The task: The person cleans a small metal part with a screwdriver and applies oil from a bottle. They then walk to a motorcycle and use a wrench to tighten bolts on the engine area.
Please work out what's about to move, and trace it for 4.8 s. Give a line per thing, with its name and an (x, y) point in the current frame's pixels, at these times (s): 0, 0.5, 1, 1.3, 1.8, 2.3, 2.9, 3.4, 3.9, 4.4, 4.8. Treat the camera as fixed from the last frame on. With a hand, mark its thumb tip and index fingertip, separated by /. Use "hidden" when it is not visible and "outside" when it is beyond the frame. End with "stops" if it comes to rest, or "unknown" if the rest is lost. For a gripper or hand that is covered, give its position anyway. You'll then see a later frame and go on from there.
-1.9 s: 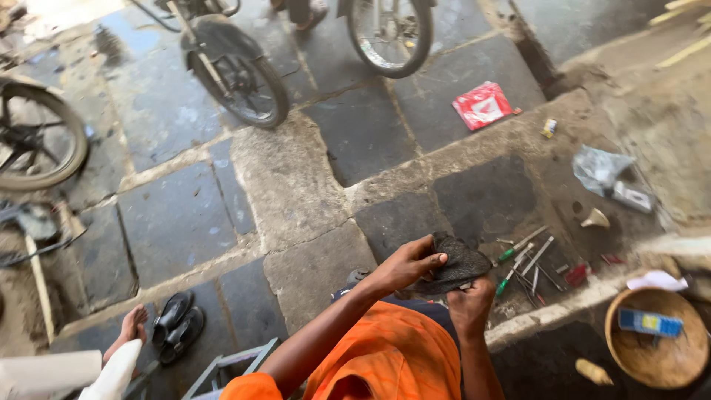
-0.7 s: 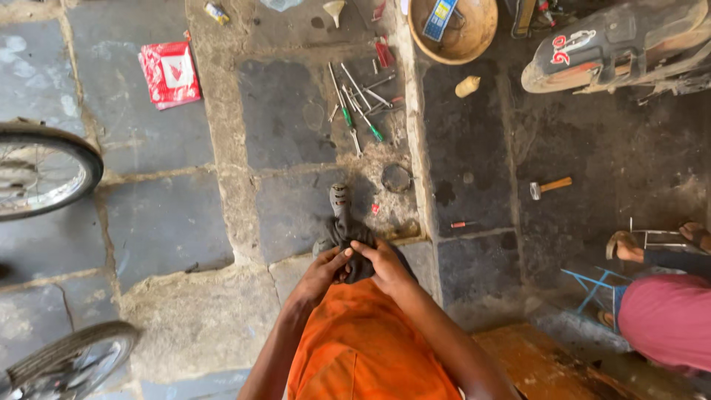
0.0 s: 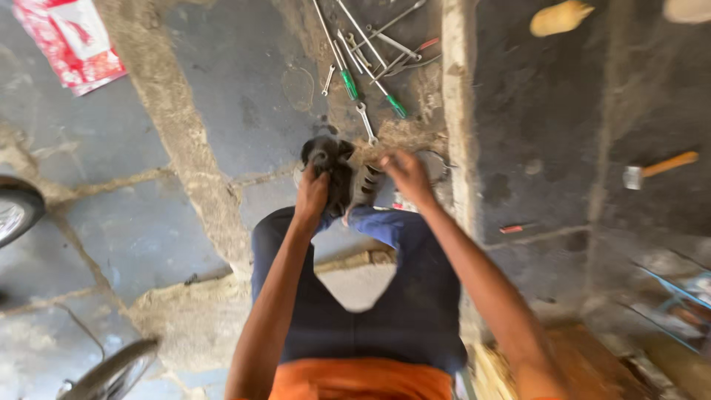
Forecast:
dark cloth rag: (327, 167) (330, 111) (340, 103) (339, 104) (337, 105) (335, 101) (341, 98) (341, 95) (358, 95) (280, 300) outside
small open-end wrench: (328, 80) (328, 80) (328, 80) (344, 81) (339, 76) (335, 70) (343, 65) (342, 62) (347, 50) (174, 160) outside
long silver ring spanner: (396, 44) (393, 41) (407, 42) (425, 48) (393, 44) (375, 78) (367, 60) (366, 58) (384, 35) (220, 49) (155, 392)
tarnished combination spanner: (359, 52) (359, 52) (359, 52) (359, 52) (359, 52) (359, 52) (369, 52) (368, 51) (384, 40) (164, 142) outside
long T-handle socket wrench: (362, 36) (362, 36) (362, 36) (392, 31) (393, 35) (396, 40) (385, 61) (384, 52) hidden hidden hidden
T-handle socket wrench: (389, 24) (389, 24) (389, 24) (416, 34) (409, 38) (411, 52) (404, 63) (409, 61) (409, 61) hidden hidden
left hand: (327, 167)/(325, 150) (339, 84)/(329, 80) (350, 82)/(337, 75) (343, 87)/(333, 83) (347, 83)/(333, 96) (341, 76)/(335, 80) (346, 71)/(344, 76) (347, 67)/(345, 71) (356, 58)/(357, 61) (199, 270)/(221, 245) outside
right hand: (377, 154)/(377, 155) (386, 35)/(385, 24) (404, 40)/(408, 31) (423, 54)/(428, 46) (387, 47)/(392, 46) (375, 87)/(382, 84) (373, 57)/(377, 55) (369, 56)/(374, 50) (374, 53)/(364, 46) (231, 185)/(249, 192) outside

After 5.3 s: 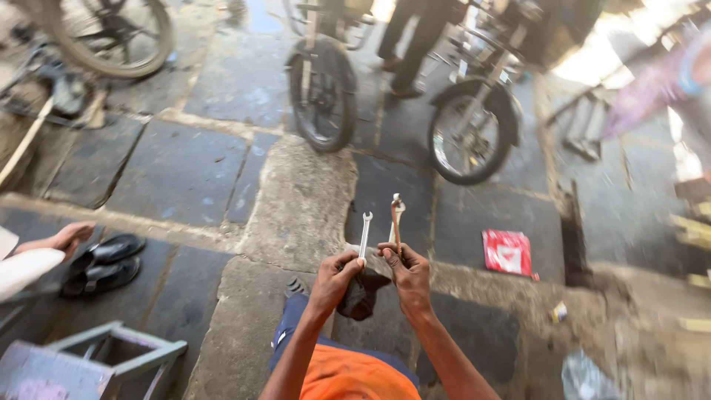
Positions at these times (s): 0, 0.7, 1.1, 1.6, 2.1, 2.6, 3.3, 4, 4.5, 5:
dark cloth rag: (361, 294) (253, 177) (227, 64) outside outside outside outside outside outside outside
small open-end wrench: (364, 237) (236, 99) (194, 9) outside outside outside hidden hidden hidden hidden
long silver ring spanner: (397, 228) (249, 101) (187, 7) outside outside outside outside outside outside outside
tarnished combination spanner: (394, 224) hidden hidden hidden hidden outside hidden hidden hidden hidden
left hand: (362, 260)/(366, 264) (236, 118)/(238, 127) (199, 16)/(201, 28) outside outside outside outside outside outside outside
right hand: (386, 251)/(380, 247) (255, 118)/(247, 117) (194, 16)/(194, 25) outside outside outside outside outside outside outside

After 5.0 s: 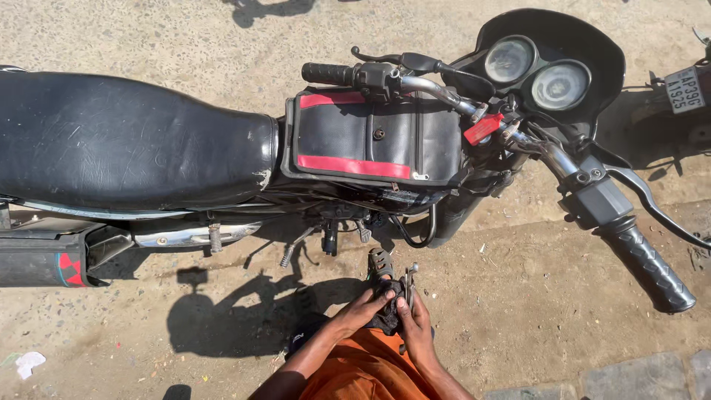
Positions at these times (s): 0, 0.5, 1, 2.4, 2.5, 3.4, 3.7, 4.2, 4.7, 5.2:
dark cloth rag: (386, 310) (311, 359) (325, 328) stops
small open-end wrench: hidden hidden (356, 276) (348, 276) (348, 277) (344, 268) (342, 272) (343, 275) (344, 278) (346, 283)
long silver ring spanner: (409, 287) (370, 323) (360, 289) (359, 279) (359, 278) (358, 279) (355, 277) (354, 288) (351, 279) (360, 234)
tarnished combination spanner: hidden hidden hidden (358, 276) (357, 275) (349, 267) (346, 264) (346, 269) (347, 274) (348, 282)
left hand: (390, 289)/(397, 282) (307, 373)/(310, 367) (323, 307)/(321, 303) (344, 273)/(351, 269) (345, 273)/(350, 266) (346, 268)/(344, 261) (337, 271)/(340, 265) (355, 279)/(353, 278) (349, 270)/(344, 274) (367, 202)/(363, 202)
right hand: (402, 304)/(396, 296) (368, 333)/(369, 337) (357, 281)/(353, 281) (360, 275)/(357, 269) (359, 275)/(358, 268) (358, 270)/(360, 266) (357, 274)/(360, 267) (354, 287)/(356, 280) (354, 292)/(345, 290) (364, 237)/(352, 236)

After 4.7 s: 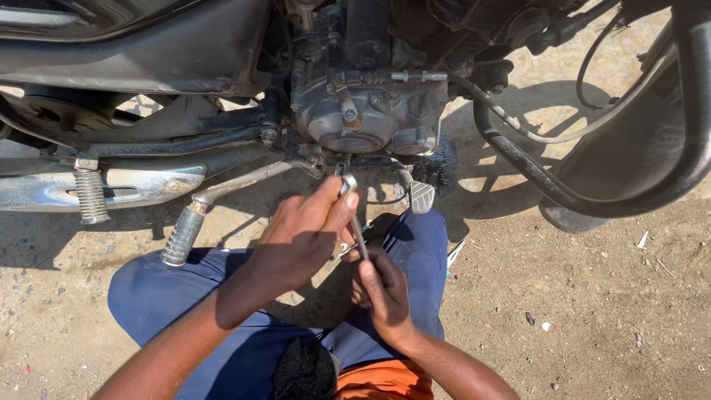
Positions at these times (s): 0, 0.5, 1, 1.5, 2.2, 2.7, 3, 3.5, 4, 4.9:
long silver ring spanner: (358, 231) (378, 111) (380, 100) (363, 100) (377, 79) (373, 90) (379, 75) (396, 68) (376, 69) (410, 251)
left hand: (347, 203)/(340, 218) (399, 3)/(388, 29) (383, 5)/outside (373, 31)/outside (381, 20)/outside (379, 1)/outside (384, 3)/outside outside/(388, 15) outside/(380, 26) (387, 28)/(376, 37)
right hand: (366, 264)/(346, 261) (389, 117)/(359, 116) (391, 108)/(369, 112) (376, 116)/(352, 145) (380, 115)/(373, 150) (384, 117)/(371, 133) (394, 75)/(394, 106) (401, 86)/(390, 90) (397, 22)/(399, 34) (437, 265)/(435, 263)

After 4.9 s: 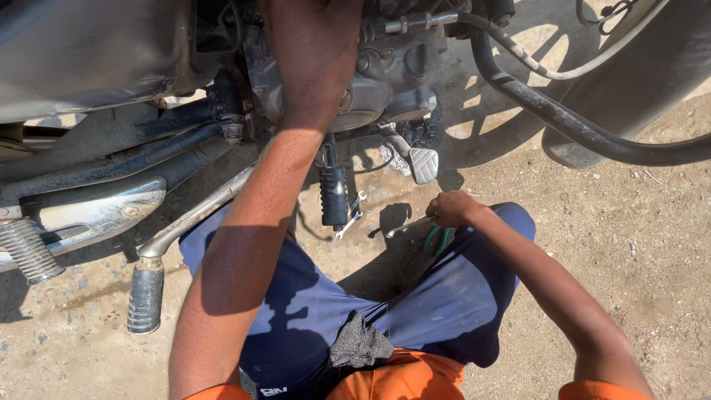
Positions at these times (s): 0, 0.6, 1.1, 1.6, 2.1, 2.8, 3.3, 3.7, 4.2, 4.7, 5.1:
long silver ring spanner: (413, 224) (373, 187) stops
tarnished combination spanner: (358, 203) (361, 180) (370, 183) (384, 187) hidden hidden hidden hidden hidden hidden hidden
left hand: outside outside outside outside outside outside outside outside (373, 8)/(372, 2) outside outside
right hand: (434, 223)/(431, 222) (358, 202)/(350, 195) (335, 195)/(323, 188) (380, 190)/(379, 180) (533, 50)/(573, 50) outside (541, 30)/(563, 1) (521, 76)/(506, 37) (507, 134)/(421, 89) outside (434, 1)/outside

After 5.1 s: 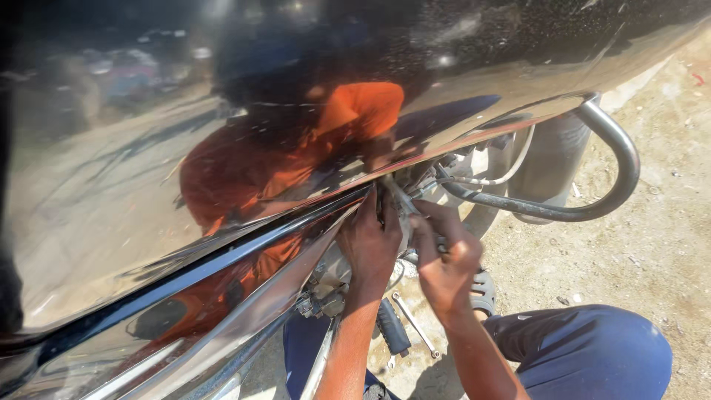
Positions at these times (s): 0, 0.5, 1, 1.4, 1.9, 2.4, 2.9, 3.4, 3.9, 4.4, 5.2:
tarnished combination spanner: (407, 203) (423, 180) (411, 171) (407, 168) (411, 164) (425, 174) (438, 184) (436, 168) (427, 179) (419, 188) (435, 141)
left hand: (390, 196)/(378, 183) (395, 188)/(382, 169) (389, 181)/(380, 159) (393, 180)/(381, 156) (394, 171)/(383, 152) (388, 182)/(380, 172) (373, 191)/(367, 189) (372, 184)/(366, 176) (388, 171)/(373, 155) (375, 181)/(372, 157) (379, 174)/(374, 155)
right hand: (421, 214)/(423, 200) (443, 195)/(431, 177) (428, 185)/(414, 172) (428, 182)/(413, 168) (433, 176)/(426, 153) (427, 185)/(443, 143) (498, 213)/(520, 209) (498, 203)/(521, 198) (437, 129)/(461, 114) (434, 201)/(440, 198) (458, 141)/(464, 132)

